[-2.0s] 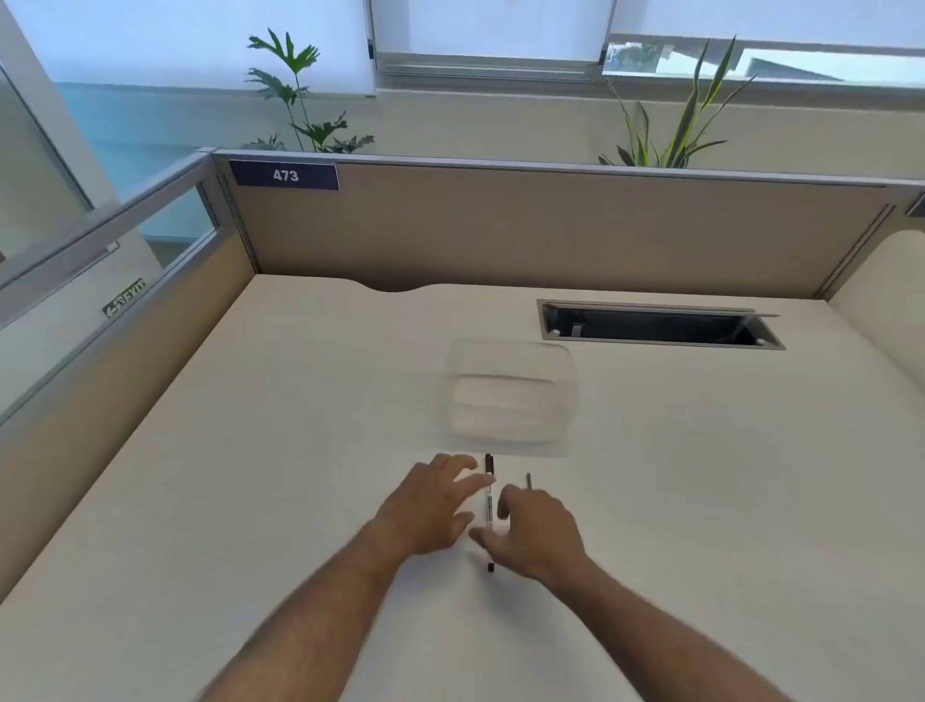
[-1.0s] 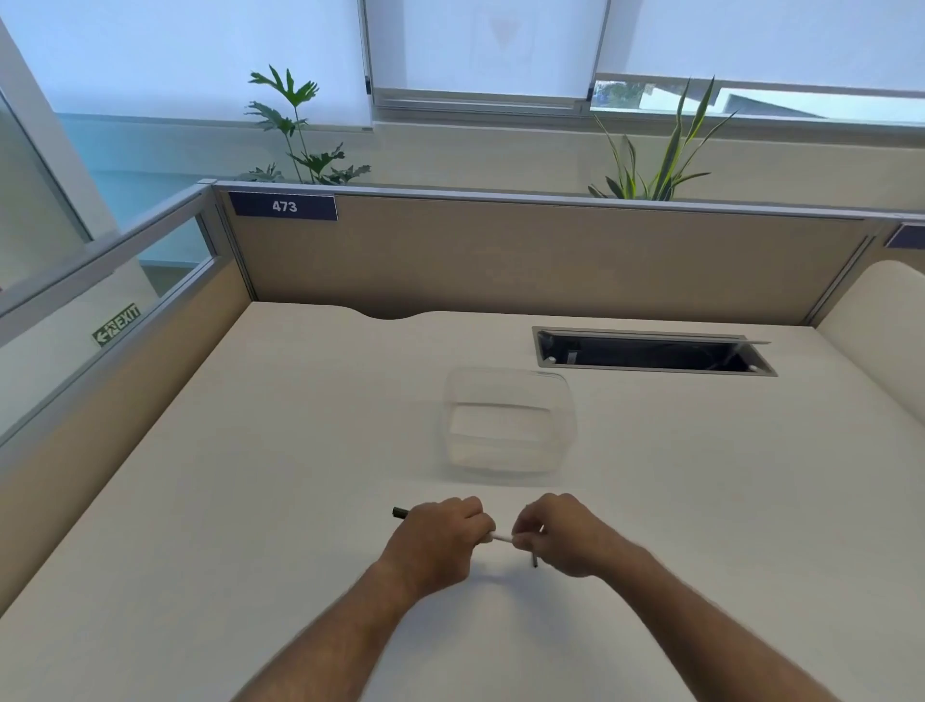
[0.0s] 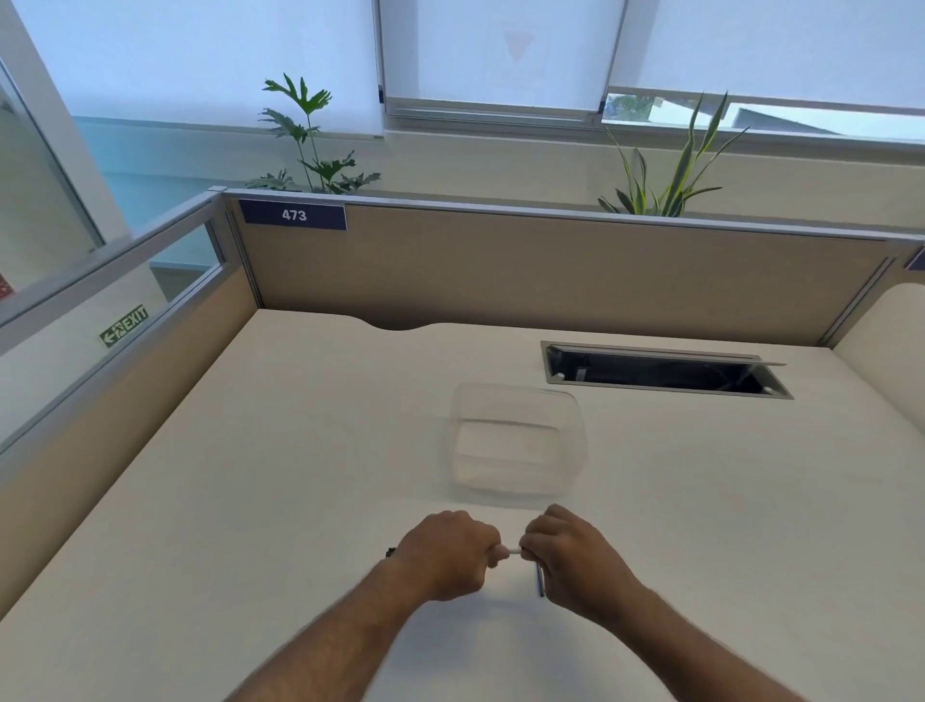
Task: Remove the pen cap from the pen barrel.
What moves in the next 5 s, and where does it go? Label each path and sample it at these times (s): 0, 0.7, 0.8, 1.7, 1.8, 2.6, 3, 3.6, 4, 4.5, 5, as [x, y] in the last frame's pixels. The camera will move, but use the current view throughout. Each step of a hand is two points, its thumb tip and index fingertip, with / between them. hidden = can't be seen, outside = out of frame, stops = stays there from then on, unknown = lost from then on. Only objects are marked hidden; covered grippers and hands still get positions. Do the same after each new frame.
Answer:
left hand: [497, 542]/[486, 553] [518, 548]/[513, 540] [517, 550]/[514, 539] [523, 539]/[516, 532] [522, 541]/[517, 533] [521, 545]/[511, 546] [517, 545]/[518, 530] [513, 540]/[513, 545] [523, 554]/[512, 549] [528, 548]/[519, 549] [527, 549]/[522, 555]
right hand: [539, 559]/[530, 567] [532, 543]/[530, 549] [536, 543]/[536, 551] [539, 548]/[534, 546] [549, 544]/[539, 550] [529, 572]/[523, 513] [551, 547]/[545, 554] [531, 585]/[523, 516] [548, 562]/[546, 569] [546, 564]/[560, 567] [554, 579]/[573, 579]

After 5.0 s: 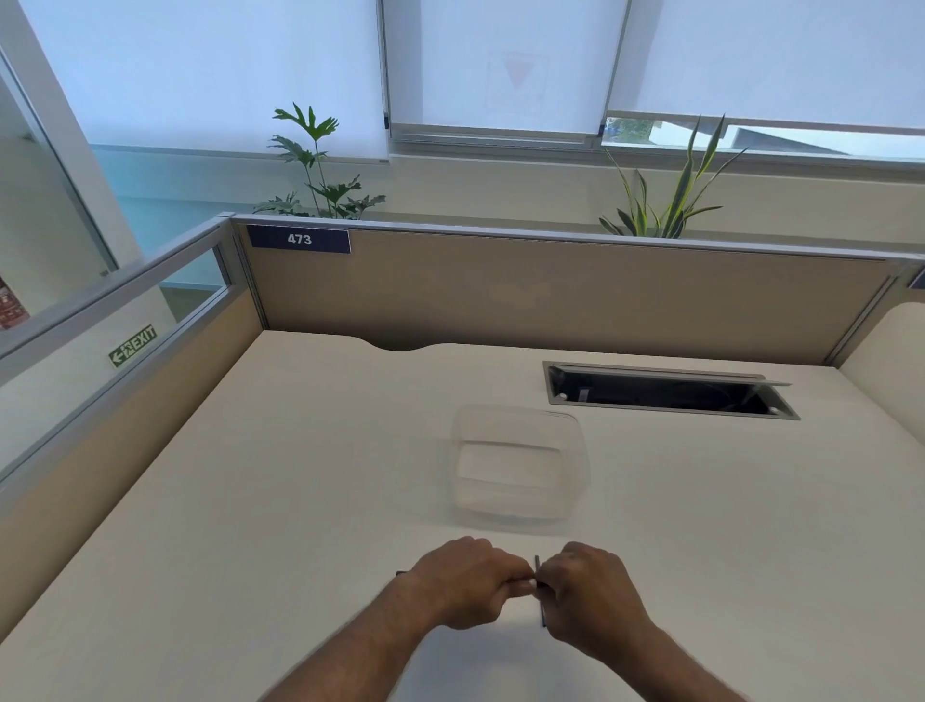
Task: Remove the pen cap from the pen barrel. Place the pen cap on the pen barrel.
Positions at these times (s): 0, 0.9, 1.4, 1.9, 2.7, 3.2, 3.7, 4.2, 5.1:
white pen barrel with black end: [470, 579] [465, 566] [461, 564] [489, 533] [484, 530] [482, 529] [511, 518] [528, 528] [503, 519]
short black pen cap: hidden hidden [550, 568] [584, 559] hidden hidden hidden hidden hidden
left hand: [528, 577]/[524, 583] [522, 569]/[508, 564] [519, 563]/[504, 562] [501, 535]/[493, 537] [500, 532]/[493, 530] [500, 531]/[492, 526] [501, 499]/[492, 497] [505, 551]/[493, 552] [425, 562]/[401, 531]
right hand: [556, 609]/[575, 609] [538, 574]/[545, 582] [555, 569]/[557, 566] [587, 579]/[594, 585] [621, 594]/[617, 585] [621, 600]/[605, 584] [540, 541]/[541, 542] [558, 515]/[567, 490] [513, 514]/[509, 481]

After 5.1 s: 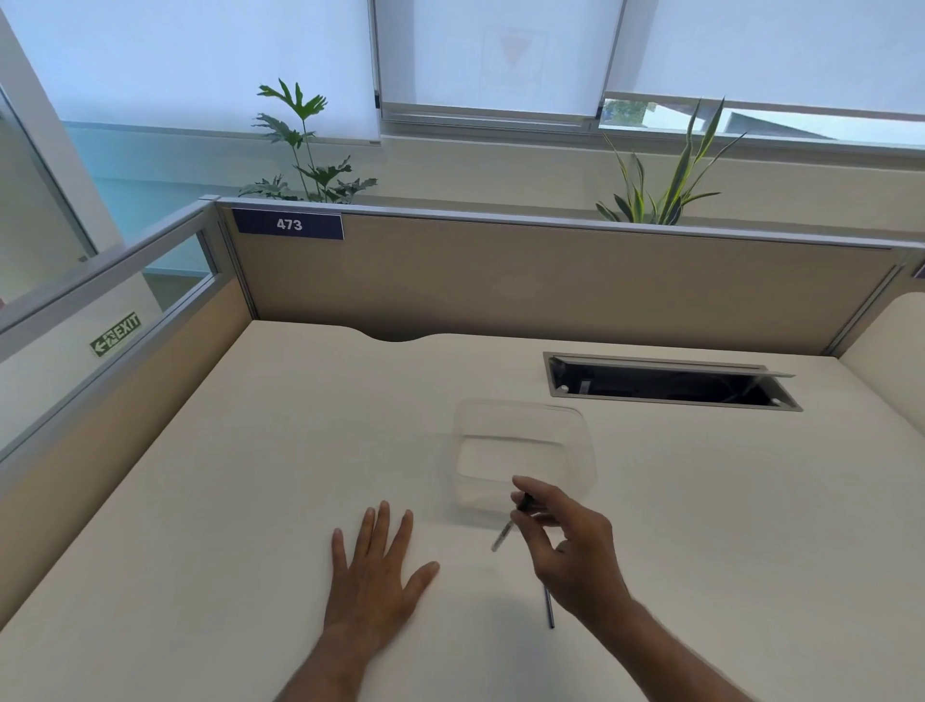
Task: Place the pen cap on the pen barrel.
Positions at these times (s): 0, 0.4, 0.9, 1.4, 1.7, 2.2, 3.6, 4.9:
white pen barrel with black end: [512, 522] [507, 530] [507, 531] [512, 523] [512, 528] [509, 518] [506, 520] [470, 501]
thin dark pen refill: hidden hidden hidden [493, 546] [497, 551] [487, 542] [498, 509] [528, 441]
left hand: [427, 564]/[401, 531] [425, 564]/[400, 531] [426, 563]/[400, 530] [427, 562]/[401, 531] [428, 563]/[402, 532] [495, 572]/[481, 533] [511, 510]/[522, 510] [477, 493]/[478, 484]
right hand: [522, 517]/[518, 484] [513, 524]/[505, 493] [515, 524]/[508, 495] [517, 520]/[511, 492] [518, 522]/[515, 493] [519, 510]/[519, 480] [534, 533]/[541, 521] [533, 449]/[523, 439]

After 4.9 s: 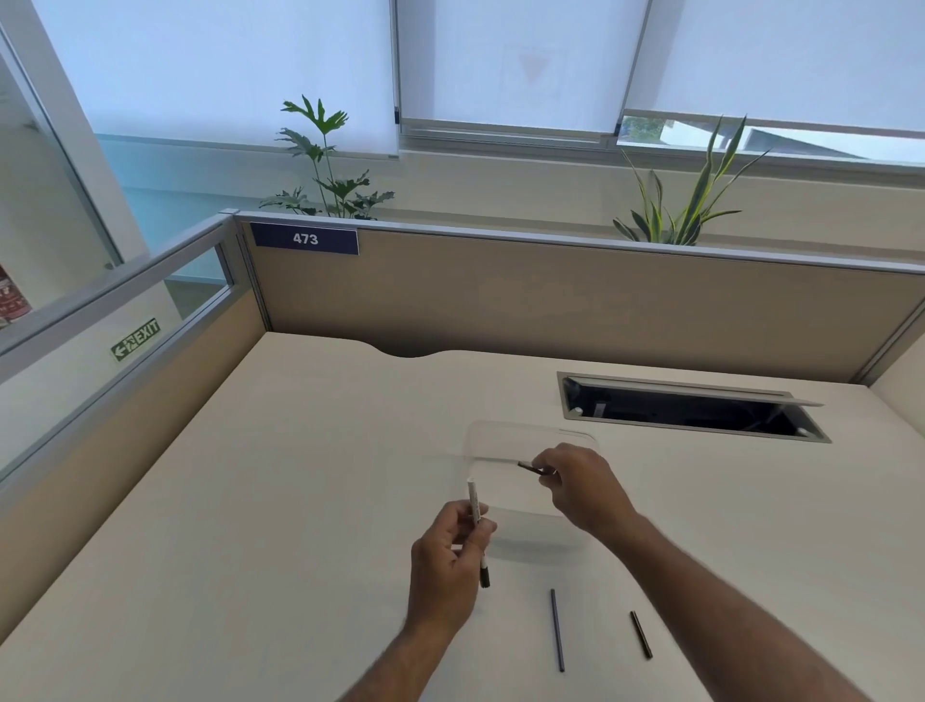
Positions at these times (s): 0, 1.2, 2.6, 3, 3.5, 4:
white pen barrel with black end: [478, 533] [491, 552] [504, 557] stops
thin blue pen refill: [556, 630] [559, 632] [558, 510] [556, 501] [546, 516] hidden
thin dark pen refill: [541, 470] [539, 512] stops
left hand: [486, 523]/[487, 515] [500, 539]/[507, 534] [519, 560]/[522, 547] stops
right hand: [545, 477]/[535, 465] [537, 607]/[569, 603] [555, 506]/[555, 492] [557, 494]/[558, 478] [541, 512]/[545, 495] [529, 545]/[536, 515]

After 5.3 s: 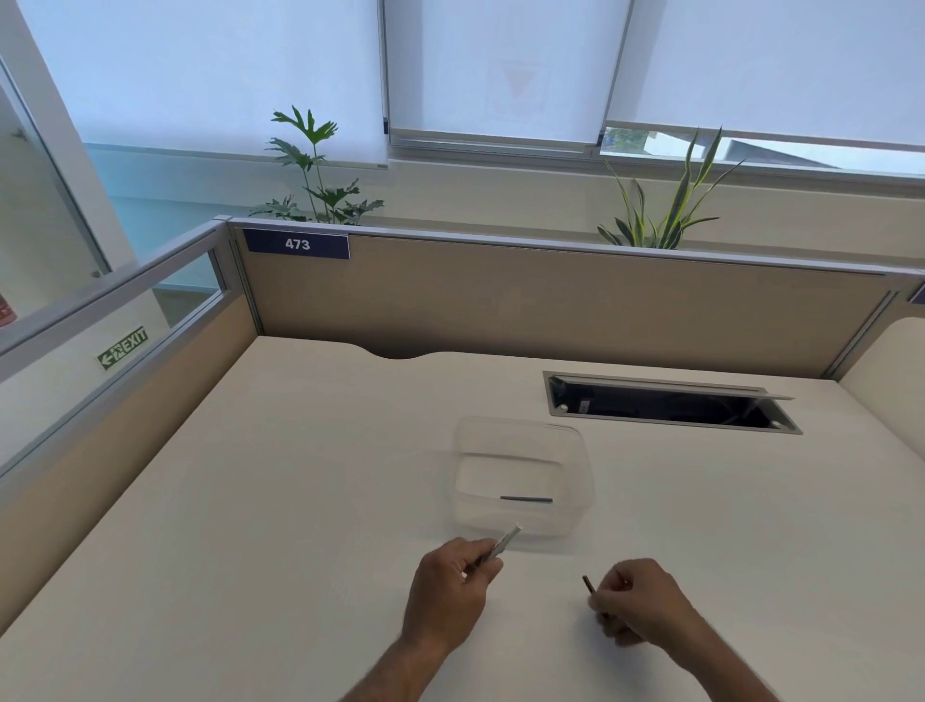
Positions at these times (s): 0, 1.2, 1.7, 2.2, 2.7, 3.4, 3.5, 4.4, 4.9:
white pen barrel with black end: [487, 557] [502, 563] [502, 573] [505, 571] [509, 572] [513, 567] [516, 567] [521, 576] [523, 568]
short black pen cap: [594, 595] [554, 547] [547, 564] [556, 564] hidden hidden hidden hidden hidden
left hand: [498, 562]/[505, 546] [505, 569]/[516, 549] [513, 578]/[519, 560] [509, 576]/[517, 560] [507, 569]/[509, 574] [519, 571]/[525, 557] [520, 572]/[528, 553] [524, 571]/[526, 570] [527, 574]/[534, 560]
right hand: [600, 610]/[606, 614] [554, 560]/[549, 548] [543, 558]/[551, 574] [553, 576]/[553, 564] [558, 563]/[554, 564] [561, 559]/[557, 575] [560, 558]/[558, 577] [565, 562]/[555, 588] [558, 547]/[578, 604]

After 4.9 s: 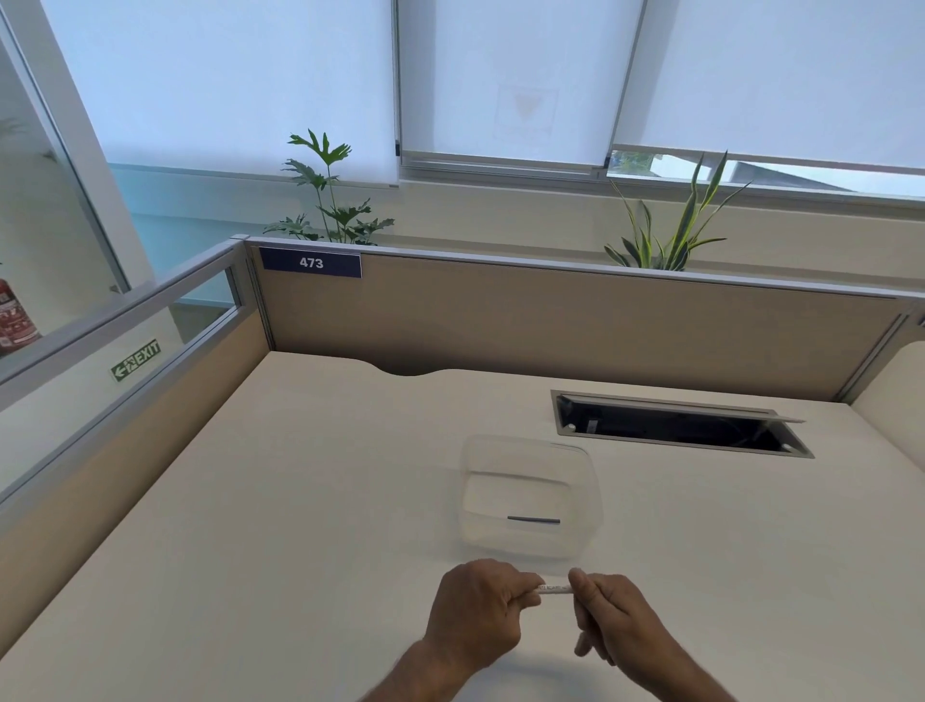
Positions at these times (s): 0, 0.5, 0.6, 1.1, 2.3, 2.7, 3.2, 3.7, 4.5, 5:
left hand: [535, 596]/[542, 582] [539, 585]/[539, 571] [537, 584]/[538, 572] [533, 583]/[533, 590] [539, 580]/[538, 597] [544, 581]/[535, 581] [545, 578]/[532, 572] [535, 585]/[535, 608] [536, 591]/[519, 587] [540, 582]/[532, 589]
right hand: [566, 570]/[586, 629] [576, 546]/[572, 601] [577, 558]/[577, 586] [587, 574]/[593, 595] [589, 567]/[608, 601] [583, 556]/[613, 605] [586, 544]/[594, 603] [582, 565]/[601, 606] [570, 555]/[595, 607] [579, 563]/[604, 605]

